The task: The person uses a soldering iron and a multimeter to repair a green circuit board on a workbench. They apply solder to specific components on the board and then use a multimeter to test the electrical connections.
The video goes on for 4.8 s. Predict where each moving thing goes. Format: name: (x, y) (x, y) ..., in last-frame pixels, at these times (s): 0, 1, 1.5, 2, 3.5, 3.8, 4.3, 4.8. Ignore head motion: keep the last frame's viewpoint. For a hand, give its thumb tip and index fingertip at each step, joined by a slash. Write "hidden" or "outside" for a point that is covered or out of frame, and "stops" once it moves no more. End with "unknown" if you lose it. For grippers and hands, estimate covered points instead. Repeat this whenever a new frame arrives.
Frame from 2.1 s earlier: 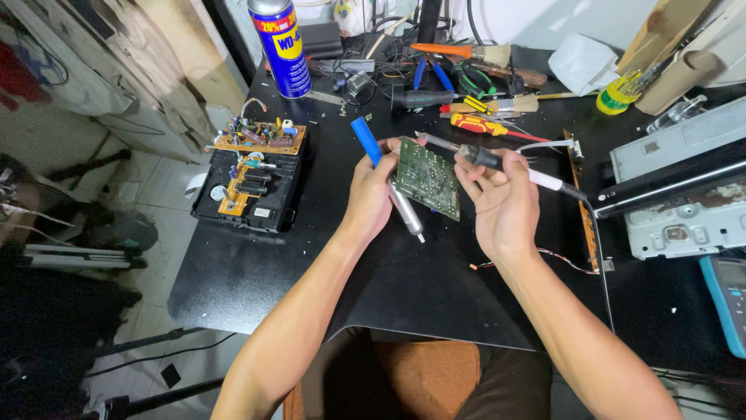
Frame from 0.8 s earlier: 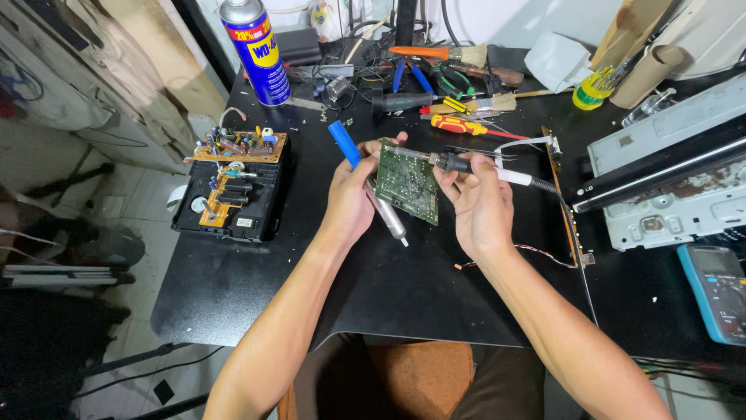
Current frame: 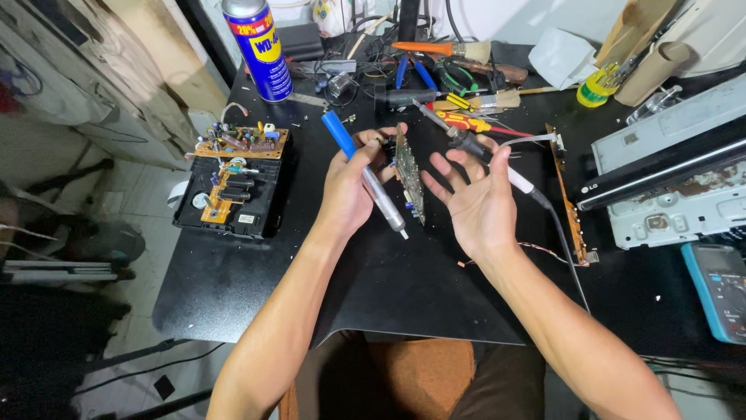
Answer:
green circuit board: (409, 177) (422, 178) (426, 183) (421, 186) (424, 177) (423, 175) (431, 178) (440, 184)
soldering iron with white handle: (487, 155) (464, 166) (463, 173) (458, 181) (457, 172) (455, 168) (454, 166) (474, 159)
blue and silver desoldering pump: (366, 174) (376, 176) (376, 180) (380, 183) (378, 180) (375, 179) (355, 174) (362, 172)
left hand: (373, 143)/(382, 142) (398, 155)/(400, 143) (390, 153)/(396, 144) (393, 154)/(400, 145) (395, 155)/(394, 151) (390, 153)/(390, 150) (385, 148)/(377, 141) (393, 148)/(386, 146)
right hand: (510, 154)/(481, 144) (416, 224)/(450, 152) (405, 230)/(445, 165) (400, 230)/(440, 178) (409, 219)/(438, 165) (413, 215)/(436, 165) (419, 210)/(439, 162) (457, 163)/(458, 142)

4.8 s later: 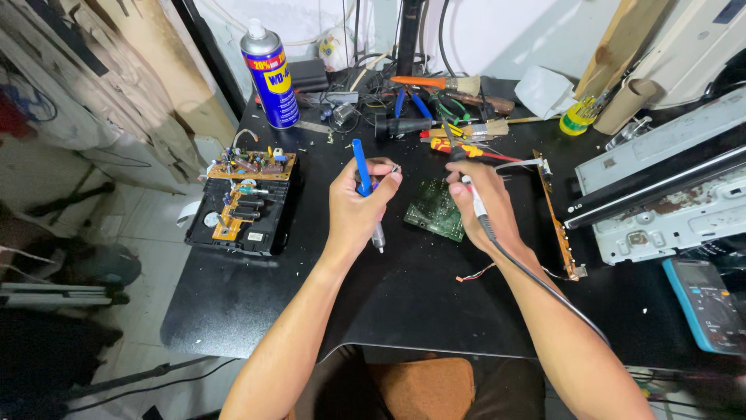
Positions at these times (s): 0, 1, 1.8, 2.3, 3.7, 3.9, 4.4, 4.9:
soldering iron with white handle: (469, 184) (585, 60) (533, 105) (527, 102) (530, 103) (533, 102) (550, 67) (567, 59)
blue and silver desoldering pump: (368, 196) (360, 88) (356, 84) (356, 85) (359, 88) (360, 91) (402, 104) (422, 97)
tiny electronic component: (396, 169) (398, 37) (396, 31) (394, 34) (396, 33) (397, 35) (438, 63) (478, 90)
left hand: (396, 175)/(390, 173) (399, 47)/(387, 42) (396, 42)/(386, 38) (396, 42)/(386, 37) (396, 43)/(390, 43) (389, 45)/(392, 48) (440, 71)/(446, 70) (466, 89)/(468, 88)
right hand: (453, 188)/(454, 169) (611, 56)/(589, 47) (522, 103)/(527, 94) (518, 99)/(522, 96) (527, 99)/(522, 94) (533, 99)/(526, 89) (511, 80)/(549, 48) (490, 98)/(565, 40)

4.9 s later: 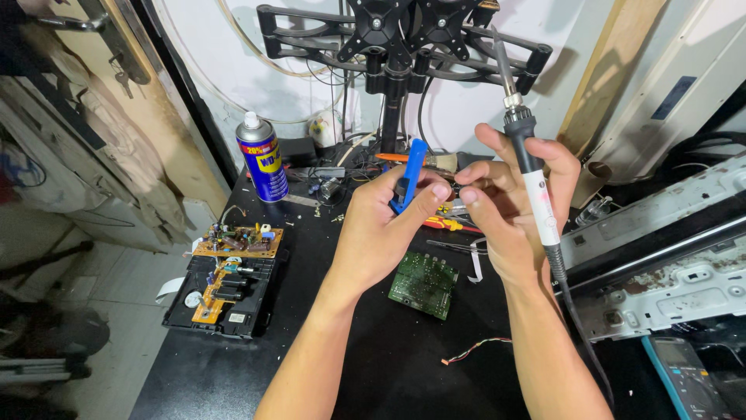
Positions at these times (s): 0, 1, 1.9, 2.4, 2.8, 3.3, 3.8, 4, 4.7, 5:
green circuit board: (423, 285) (423, 285) (423, 285) (423, 285) (423, 285) (423, 285) (423, 285) (423, 285) (423, 285) (440, 248)
soldering iron with white handle: (530, 166) (554, 160) outside outside outside outside outside hidden hidden hidden
blue and silver desoldering pump: (404, 192) (410, 195) outside outside outside outside outside outside (414, 226) (402, 224)
left hand: (443, 189)/(446, 185) (449, 195)/(446, 191) outside outside outside outside outside outside (423, 192)/(426, 199) (413, 195)/(417, 197)
right hand: (466, 193)/(527, 152) (488, 187)/(554, 146) outside outside outside outside outside outside (460, 229)/(464, 217) (425, 275)/(434, 225)

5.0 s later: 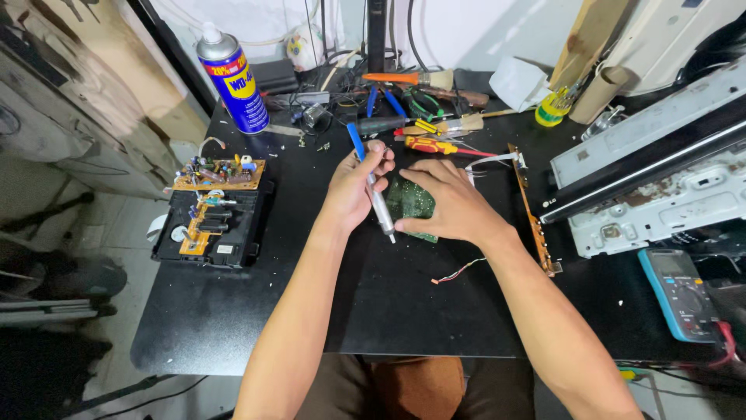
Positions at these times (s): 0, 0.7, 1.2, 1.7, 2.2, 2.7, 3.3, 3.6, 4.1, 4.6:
green circuit board: (413, 208) (430, 169) (442, 170) (454, 165) (456, 164) (447, 159) (414, 201) (435, 206) stops
blue and silver desoldering pump: (371, 182) (344, 210) (362, 214) (374, 196) (371, 186) (375, 224) (368, 228) stops
teal multimeter: (681, 294) (681, 294) (681, 294) (681, 294) (681, 294) (681, 294) (681, 294) (681, 294) (670, 280) (660, 267)
left hand: (378, 147)/(382, 149) (358, 183)/(358, 176) (374, 192)/(370, 178) (386, 207)/(389, 198) (388, 201)/(385, 202) (386, 189)/(380, 188) (376, 179)/(373, 168) (420, 184)/(419, 178) (615, 244)/(611, 236) (635, 256)/(632, 248)
right hand: (404, 232)/(405, 176) (469, 145)/(405, 140) (489, 149)/(414, 137) (502, 145)/(428, 130) (503, 142)/(431, 129) (484, 141)/(442, 125) (412, 229)/(404, 178) (445, 195)/(452, 170) (681, 230)/(702, 227) (615, 264)/(657, 241)

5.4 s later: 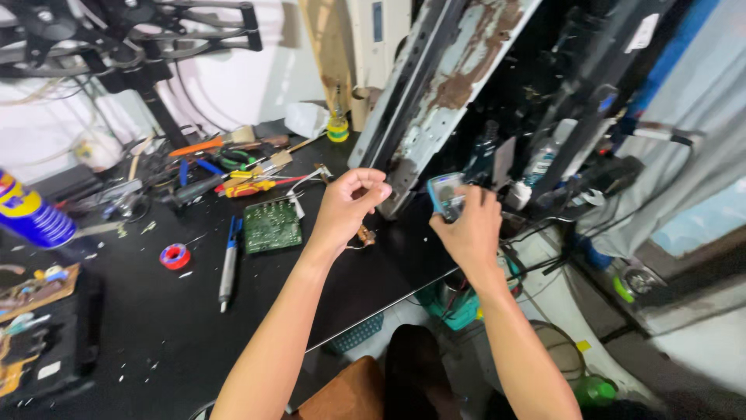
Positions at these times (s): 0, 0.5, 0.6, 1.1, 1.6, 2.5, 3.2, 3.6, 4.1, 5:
teal multimeter: (450, 198) (331, 151) (319, 151) (311, 163) (323, 169) (320, 172) (317, 166) (318, 169) stops
red and black test leads: hidden (361, 253) (349, 254) (344, 265) stops
left hand: (387, 189)/(385, 180) (274, 175)/(281, 182) (266, 180)/(275, 185) (283, 192)/(289, 195) (242, 181)/(253, 186) (258, 185)/(269, 188) (270, 188)/(280, 191) (270, 191)/(281, 194) (290, 200)/(297, 204) (338, 231)/(346, 225)
right hand: (437, 222)/(459, 194) (332, 157)/(347, 127) (329, 141)/(327, 128) (304, 161)/(320, 132) (313, 166)/(334, 130) (303, 177)/(334, 137) (314, 176)/(327, 159) (331, 165)/(334, 158) stops

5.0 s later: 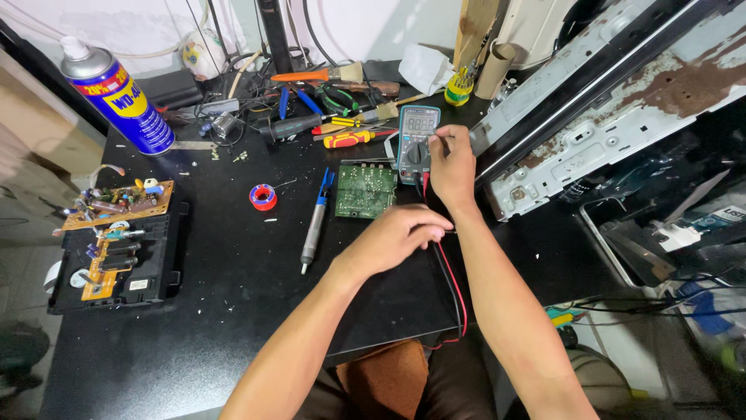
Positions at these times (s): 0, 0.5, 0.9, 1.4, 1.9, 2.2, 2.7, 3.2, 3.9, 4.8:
red and black test leads: (453, 280) (458, 283) (458, 284) (454, 274) (429, 254) (422, 256) (413, 255) (418, 252) (429, 236) (342, 230)
left hand: (442, 232)/(452, 225) (428, 247)/(442, 233) (447, 258)/(459, 245) (437, 231)/(451, 230) (388, 178)/(403, 171) (379, 173)/(392, 165) (366, 167)/(378, 161) (363, 165)/(370, 159) (427, 246)/(439, 254) (275, 144)/(284, 129)
right hand: (433, 138)/(442, 134) (434, 137)/(444, 132) (432, 139)/(441, 132) (430, 138)/(441, 131) (433, 137)/(441, 130) (431, 138)/(442, 131) (422, 134)/(433, 138) (388, 203)/(411, 193) (414, 137)/(427, 147) (363, 265)/(334, 260)

